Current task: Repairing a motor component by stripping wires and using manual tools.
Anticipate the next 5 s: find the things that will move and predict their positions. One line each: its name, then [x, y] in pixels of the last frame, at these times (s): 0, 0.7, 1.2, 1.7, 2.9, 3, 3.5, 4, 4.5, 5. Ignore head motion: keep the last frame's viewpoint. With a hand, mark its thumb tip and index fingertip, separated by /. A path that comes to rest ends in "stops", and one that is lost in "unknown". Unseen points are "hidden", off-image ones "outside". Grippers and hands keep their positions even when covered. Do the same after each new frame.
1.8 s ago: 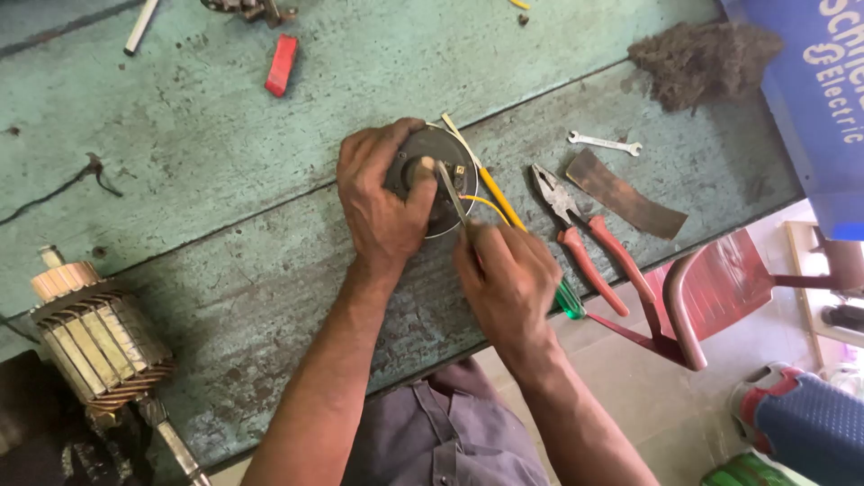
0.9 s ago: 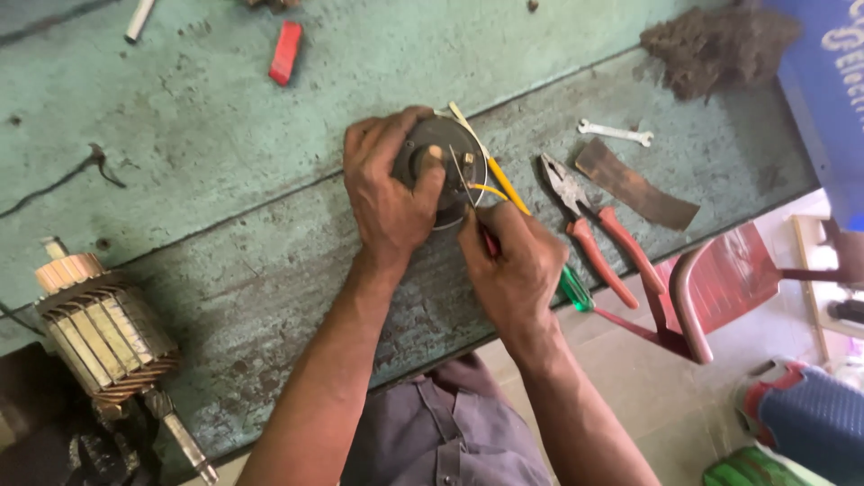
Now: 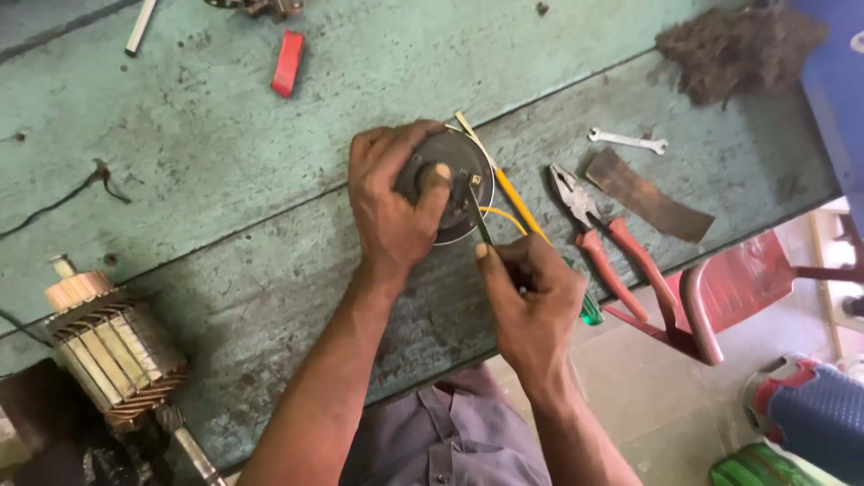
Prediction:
small file with red handle: [486, 239] [485, 243] [480, 250] [584, 212] [634, 192] stops
long yellow screwdriver with green handle: [525, 215] [525, 215] [525, 215] [525, 215] [525, 215] [543, 213] [667, 278] [703, 283] [699, 277] [704, 297]
round black motor component: [445, 182] [447, 183] [445, 184] [450, 188] [461, 194] [461, 197] [445, 199] [440, 195] [446, 191] [445, 188]
left hand: [440, 174]/[433, 129] [441, 170]/[435, 125] [441, 171]/[436, 129] [444, 176]/[439, 134] [487, 251]/[431, 150] [492, 262]/[435, 146] [482, 230]/[415, 149] [486, 224]/[411, 147] [486, 225]/[417, 142] [485, 227]/[418, 141]
right hand: [484, 248]/[494, 266] [487, 263]/[497, 274] [480, 263]/[493, 274] [571, 229]/[570, 220] [572, 309]/[581, 261] [594, 304]/[599, 255] [758, 341]/[737, 285] [855, 375]/[794, 307] [813, 347]/[759, 271] [773, 364]/[765, 290]

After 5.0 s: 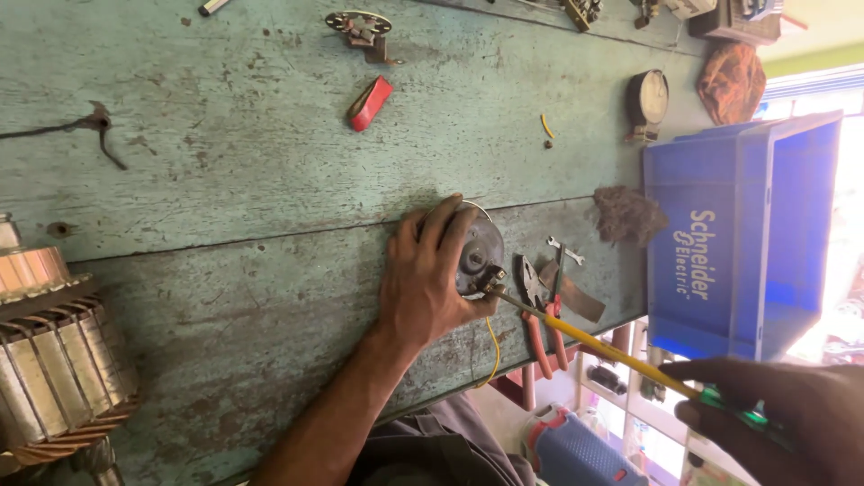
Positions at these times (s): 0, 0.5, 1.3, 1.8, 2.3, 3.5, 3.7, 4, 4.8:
long yellow screwdriver with green handle: [628, 362] [629, 352] [633, 364] [631, 348] [637, 350] [642, 348] [643, 341] [629, 341] [631, 353]
left hand: [489, 289]/[468, 207] [501, 303]/[471, 206] [501, 302]/[472, 204] [497, 301]/[474, 207] [499, 302]/[473, 205] [503, 302]/[476, 204] [499, 295]/[475, 199] [501, 296]/[475, 201] [489, 300]/[476, 202]
right hand: [680, 405]/[666, 358] [712, 440]/[671, 369] [701, 425]/[688, 380] [702, 438]/[675, 362] [721, 420]/[688, 366] [730, 419]/[695, 364] [709, 389]/[689, 337] [708, 428]/[690, 366] [703, 473]/[673, 366]

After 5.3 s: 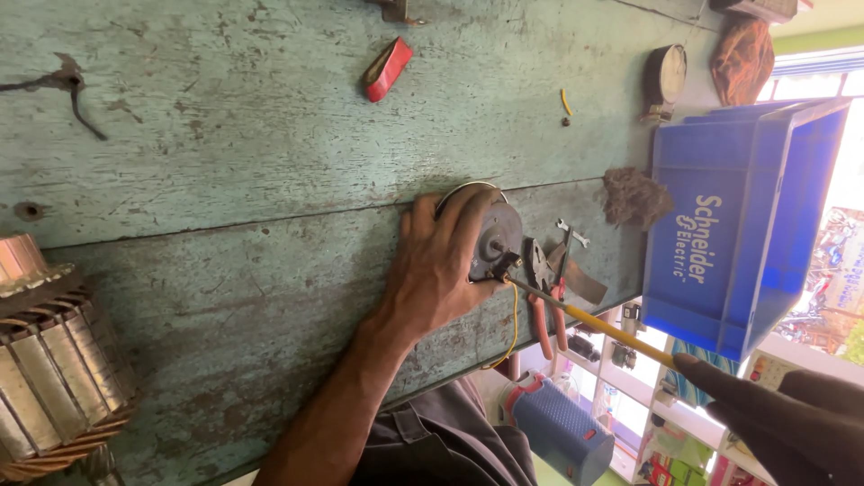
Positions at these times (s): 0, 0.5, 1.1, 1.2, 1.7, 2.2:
long yellow screwdriver with green handle: [635, 343] [632, 338] [641, 355] [643, 357] stops
right hand: [718, 418]/[689, 358] [710, 434]/[701, 363] [720, 443]/[680, 374] [716, 438]/[673, 371] [717, 448]/[679, 370] [712, 456]/[678, 378]

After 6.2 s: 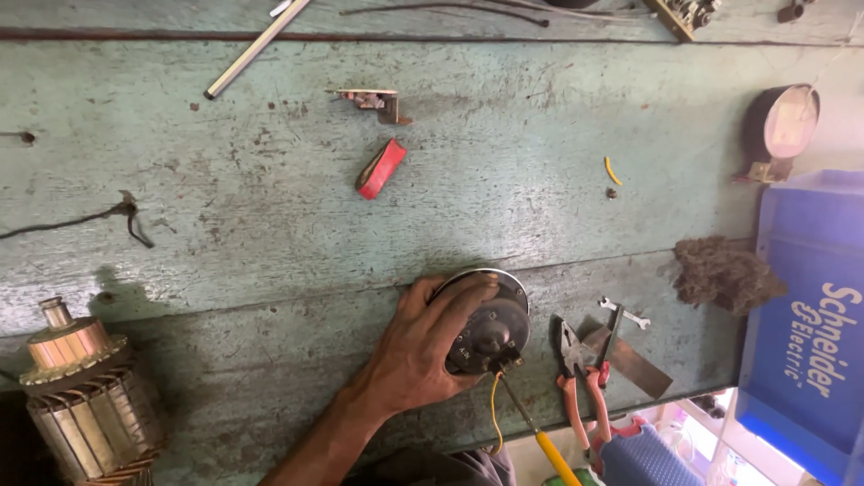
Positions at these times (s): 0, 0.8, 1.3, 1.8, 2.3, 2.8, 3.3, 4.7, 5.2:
long yellow screwdriver with green handle: hidden hidden [687, 464] [667, 402] [674, 406] [657, 378] stops
round black motor component: [486, 324] [481, 318] [473, 320] [441, 349] [440, 345] [426, 331] stops
long yellow wire: [494, 416] [494, 416] [494, 416] [494, 416] [494, 416] [494, 416] [441, 420] outside outside
left hand: [483, 375]/[487, 287] [481, 379]/[482, 288] [487, 405]/[491, 328] [483, 450]/[459, 360] [491, 444]/[461, 368] [379, 484]/[385, 451] outside outside outside

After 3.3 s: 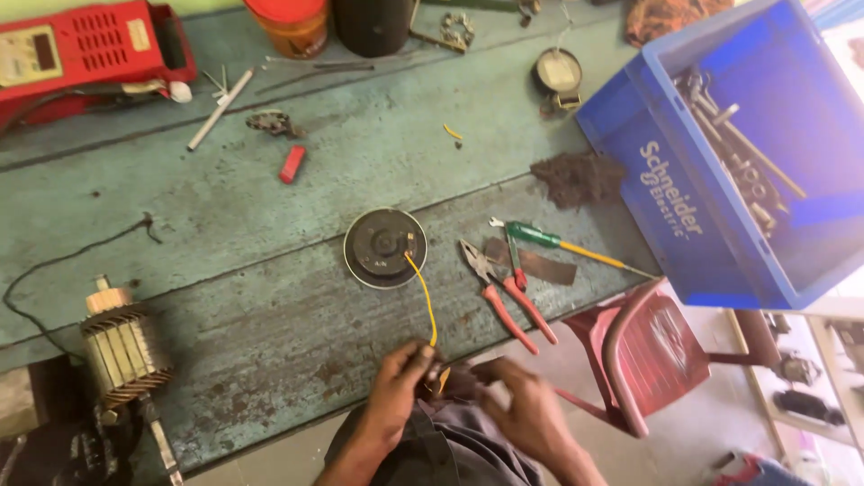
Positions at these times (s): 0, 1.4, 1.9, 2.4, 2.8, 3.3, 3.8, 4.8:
long yellow wire: [432, 321] [328, 375] [267, 341] [291, 363] [322, 364] [333, 374] [356, 373] [351, 379]
tiny dark metal connector: [458, 144] [458, 144] [458, 144] [458, 144] [484, 151] [499, 275] [506, 342] [487, 385]
short yellow insulation piece: [452, 132] [452, 132] [452, 132] [452, 132] [472, 139] [479, 156] stops
left hand: [431, 352]/[443, 362] [482, 440]/[479, 426] [392, 382]/[385, 364] [469, 356]/[463, 349] [445, 336]/[439, 332] [452, 317]/[450, 311] [516, 360]/[513, 353] [496, 403]/[490, 399]
right hand: [487, 384]/[485, 363] [543, 424]/[539, 415] [490, 353]/[505, 364] [485, 313]/[493, 316] [479, 153]/[484, 145] [510, 276]/[513, 264] [522, 359]/[531, 345] [508, 395]/[505, 383]

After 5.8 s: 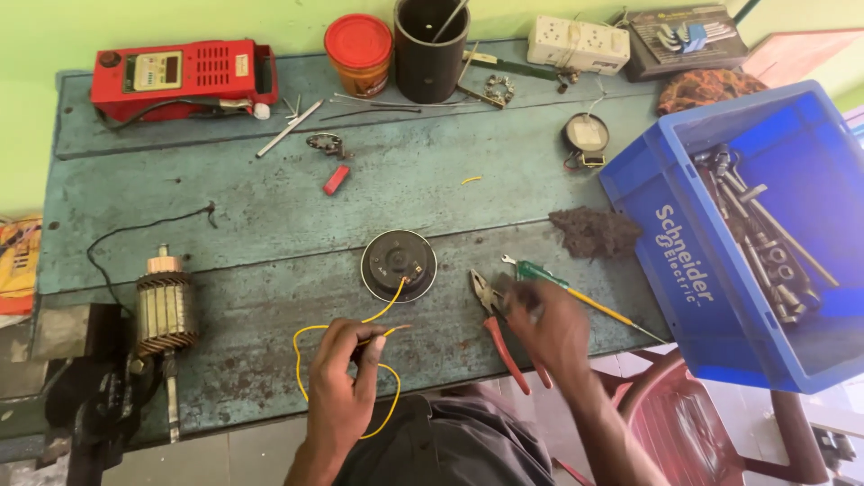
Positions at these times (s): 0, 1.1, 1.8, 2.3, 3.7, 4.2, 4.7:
red-handled pliers: [495, 312] [509, 351] [481, 342] [467, 361] [457, 355] stops
long yellow wire: [298, 362] [305, 355] [402, 367] [304, 360] stops
left hand: [382, 338]/[380, 335] [436, 359]/[435, 351] [366, 323]/[368, 315] [400, 319]/[397, 317] [413, 345]/[421, 336] [418, 335]/[418, 325] [417, 326]/[413, 314]
right hand: [509, 299]/[519, 288] [460, 359]/[472, 341] [475, 371]/[488, 323] [456, 394]/[451, 355] [460, 384]/[459, 347] [444, 385]/[441, 358] [446, 385]/[440, 379]

